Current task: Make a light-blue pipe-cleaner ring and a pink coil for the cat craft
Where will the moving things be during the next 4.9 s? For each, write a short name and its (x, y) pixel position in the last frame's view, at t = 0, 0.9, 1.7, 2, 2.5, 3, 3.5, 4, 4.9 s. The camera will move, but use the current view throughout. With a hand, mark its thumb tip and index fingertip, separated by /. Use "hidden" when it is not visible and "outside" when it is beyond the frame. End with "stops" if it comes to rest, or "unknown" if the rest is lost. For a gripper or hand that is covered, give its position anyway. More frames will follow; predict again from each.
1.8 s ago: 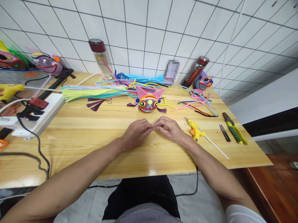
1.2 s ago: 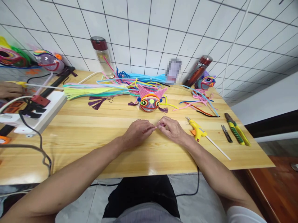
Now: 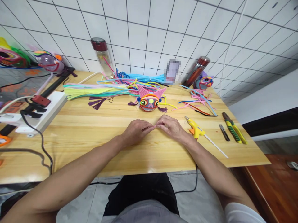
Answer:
pink pipe cleaner: (155, 126) (156, 124) (156, 121) stops
right hand: (158, 124)/(157, 127) (161, 121)/(158, 123) (162, 119)/(160, 120) (163, 118)/(160, 119) (164, 119)/(160, 120) (163, 119)/(160, 119) (164, 117)/(162, 119) (166, 118)/(163, 119) (164, 117)/(160, 119)

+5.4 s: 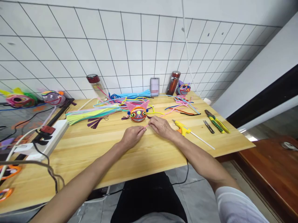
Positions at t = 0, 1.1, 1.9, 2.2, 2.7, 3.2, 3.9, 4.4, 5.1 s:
pink pipe cleaner: (147, 126) (147, 128) (148, 126) (149, 125) (150, 124) (151, 122) stops
right hand: (150, 125)/(149, 126) (150, 126)/(148, 127) (152, 124)/(150, 125) (152, 123)/(150, 124) (153, 121)/(151, 122) (154, 120)/(155, 113) (155, 116)/(156, 116) (156, 115)/(157, 116) (157, 115)/(159, 114)

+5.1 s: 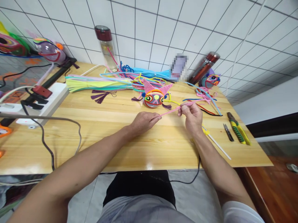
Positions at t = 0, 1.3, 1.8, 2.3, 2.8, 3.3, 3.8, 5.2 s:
pink pipe cleaner: (170, 111) (162, 118) (162, 120) (162, 117) (162, 114) (161, 116) (159, 115) (159, 114)
right hand: (183, 105)/(183, 105) (167, 118)/(166, 120) (166, 118)/(164, 121) (166, 118)/(165, 119) (164, 113)/(163, 115) (163, 116)/(162, 118) stops

